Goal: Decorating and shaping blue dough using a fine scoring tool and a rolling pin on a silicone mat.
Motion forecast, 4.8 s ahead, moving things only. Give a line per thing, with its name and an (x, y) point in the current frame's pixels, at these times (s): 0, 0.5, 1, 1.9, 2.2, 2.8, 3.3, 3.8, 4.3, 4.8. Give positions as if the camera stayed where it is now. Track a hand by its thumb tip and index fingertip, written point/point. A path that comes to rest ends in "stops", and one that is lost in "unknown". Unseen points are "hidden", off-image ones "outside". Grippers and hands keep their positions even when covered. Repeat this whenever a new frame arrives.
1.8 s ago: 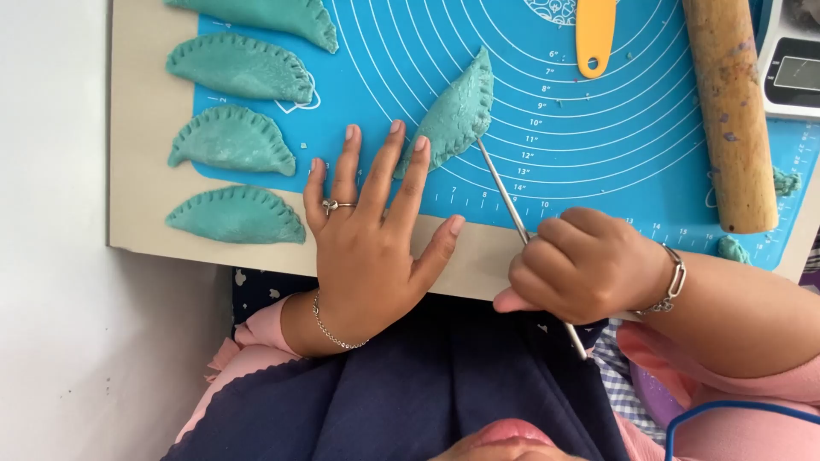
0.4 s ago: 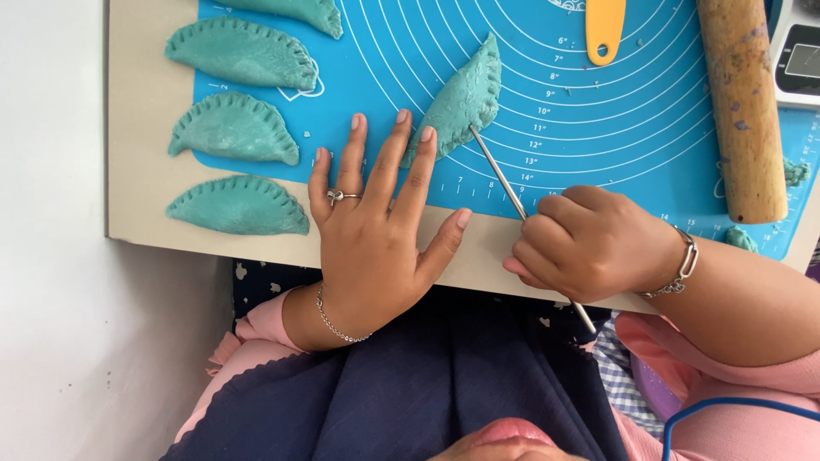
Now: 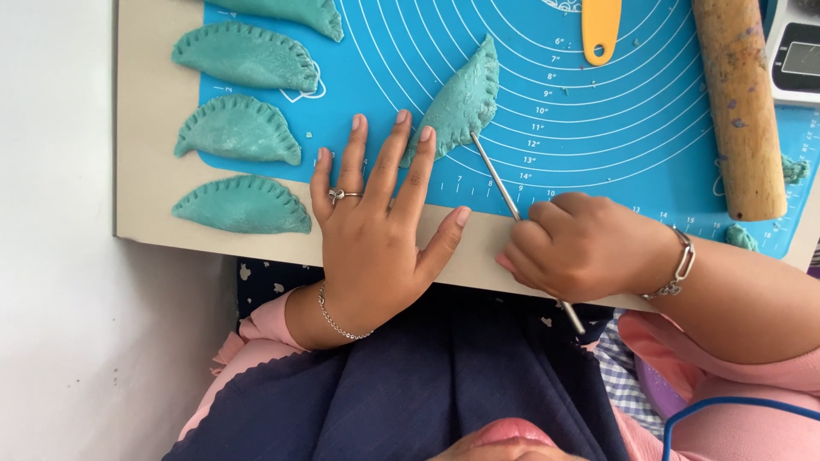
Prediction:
thin metal scoring tool: (527, 232) (543, 242) (525, 237) (521, 253) (510, 243) (502, 244) (500, 253) (492, 246) (495, 259) (488, 250)
left hand: (467, 208)/(433, 132) (467, 208)/(433, 132) (468, 209)/(432, 131) (467, 207)/(422, 132) (466, 206)/(416, 132) (464, 207)/(416, 134) (446, 202)/(411, 134) (443, 202)/(408, 137) (411, 196)/(401, 138) (411, 200)/(404, 142)
right hand: (497, 260)/(545, 256) (519, 275)/(561, 266) (500, 272)/(548, 263) (498, 287)/(541, 279) (487, 278)/(530, 269) (473, 269)/(513, 263) (478, 288)/(518, 277) (470, 274)/(510, 270) (475, 295)/(517, 284) (466, 273)/(507, 274)

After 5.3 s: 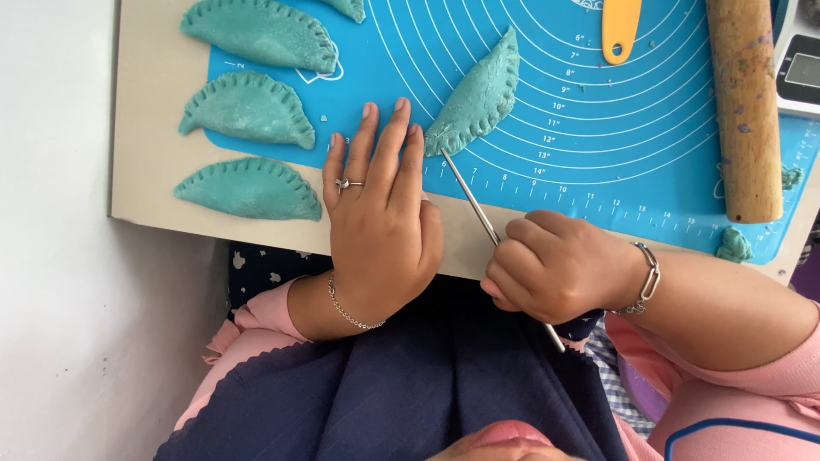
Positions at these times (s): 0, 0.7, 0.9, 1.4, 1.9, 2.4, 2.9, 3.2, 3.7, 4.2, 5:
thin metal scoring tool: (502, 250) (496, 248) (503, 256) (487, 241) (527, 241) (596, 100) (492, 79) (522, 67) (654, 93) (578, 124) (545, 126)
blue crimped dough dumpling: (479, 96) (479, 96) (479, 96) (479, 96) (479, 96) (479, 96) (464, 115) (494, 112) (492, 92) (489, 100) (487, 107)
left hand: (419, 194)/(421, 129) (417, 194)/(423, 131) (415, 196)/(424, 132) (416, 194)/(425, 133) (440, 185)/(433, 121) (440, 195)/(437, 123) (429, 199)/(422, 127) (431, 198)/(422, 126) (459, 207)/(445, 126) (469, 211)/(454, 144) (471, 212)/(450, 136)
right hand: (483, 285)/(525, 276) (473, 272)/(514, 270) (486, 294)/(527, 283) (465, 269)/(507, 267) (523, 303)/(535, 267) (565, 122)/(549, 101) (477, 128)/(451, 85) (499, 116)/(488, 95) (621, 106)/(603, 76) (545, 128)/(547, 132) (523, 137)/(519, 136)

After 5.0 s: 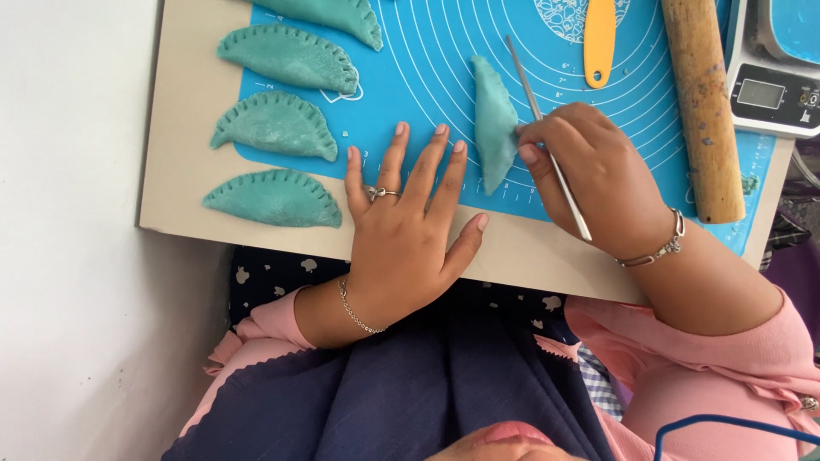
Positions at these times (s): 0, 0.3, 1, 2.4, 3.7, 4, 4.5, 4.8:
thin metal scoring tool: (547, 138) (531, 116) (535, 130) (520, 256) (534, 247) (528, 251) (555, 251) (549, 244)
blue crimped dough dumpling: (495, 123) (495, 125) (467, 120) stops
left hand: (485, 215)/(464, 147) (486, 217)/(466, 150) (456, 200)/(434, 146) (436, 178)/(434, 131) (427, 181)/(454, 134) (429, 182)/(453, 133) (429, 182)/(453, 134) (440, 182)/(455, 133)
right hand: (528, 148)/(523, 148) (512, 158)/(518, 142) (513, 169)/(508, 134) (498, 303)/(523, 260) (514, 274)/(546, 259) (511, 268)/(545, 264) (540, 275)/(563, 259) (533, 260)/(557, 252)

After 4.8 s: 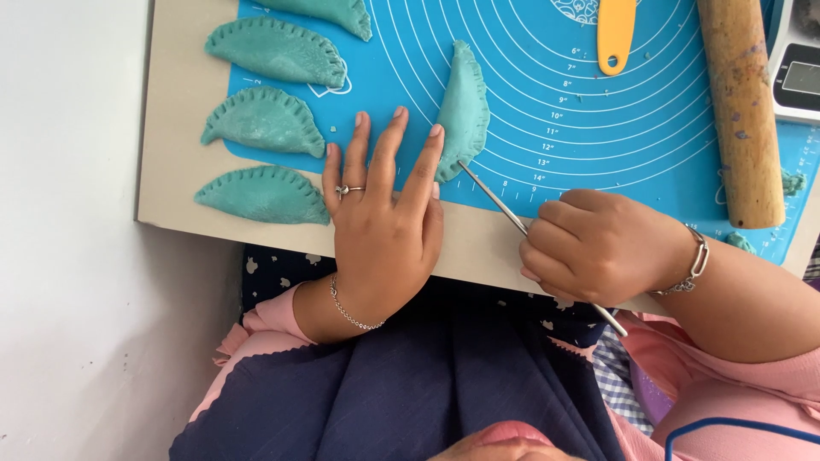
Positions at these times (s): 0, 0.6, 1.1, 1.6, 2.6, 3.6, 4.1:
thin metal scoring tool: (542, 248) (518, 241) (544, 243) (519, 237) (533, 239) (558, 234) (595, 180)
left hand: (427, 181)/(440, 130) (435, 182)/(442, 143) (443, 186)/(442, 143) (439, 184)/(435, 137) (450, 192)/(436, 136) (454, 191)/(439, 137) (484, 211)/(469, 139)
right hand: (522, 266)/(551, 258) (503, 250)/(534, 259) (531, 258)/(560, 258) (507, 245)/(535, 255) (518, 254)/(550, 256) (544, 249)/(574, 250) (608, 244)/(554, 174)

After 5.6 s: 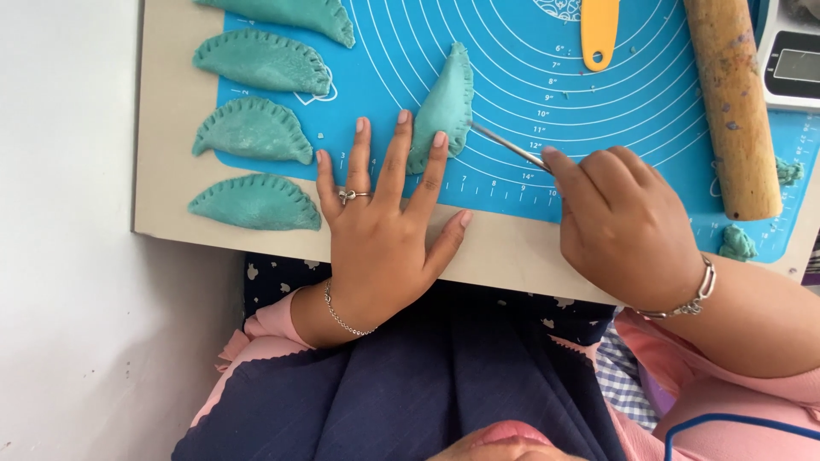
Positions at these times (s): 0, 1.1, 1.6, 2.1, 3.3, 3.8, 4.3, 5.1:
thin metal scoring tool: (566, 177) (551, 186) (560, 167) (560, 172) (573, 156) (582, 131) (577, 130) (579, 120)
right hand: (577, 178)/(546, 154) (547, 194)/(518, 157) (565, 171)/(528, 139) (557, 172)/(524, 140) (568, 154)/(530, 125) (591, 134)/(544, 106) (584, 137)/(539, 103) (590, 128)/(542, 95)

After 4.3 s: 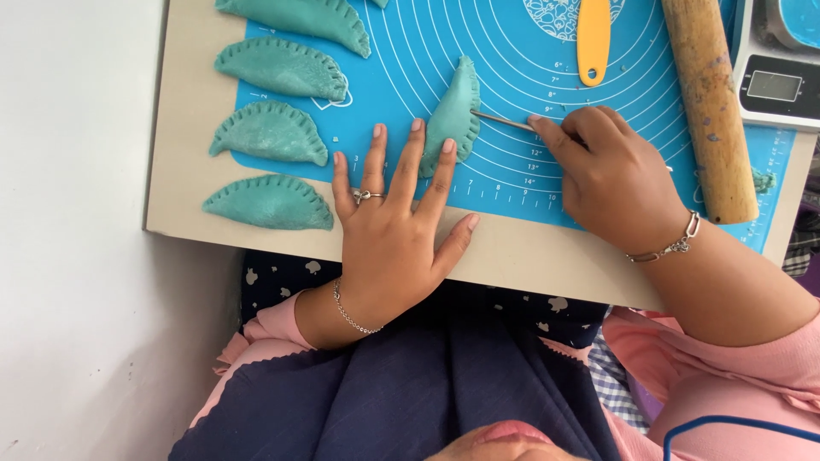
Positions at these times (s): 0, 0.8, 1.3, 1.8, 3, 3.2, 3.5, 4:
thin metal scoring tool: (571, 140) (574, 130) (587, 121) (572, 125) (588, 96) (578, 100) (575, 98) (588, 94)
right hand: (577, 146)/(536, 114) (584, 138)/(540, 107) (602, 127)/(555, 97) (581, 128)/(541, 96) (605, 105)/(558, 72) (595, 106)/(543, 76) (587, 103)/(541, 73) (599, 98)/(553, 70)

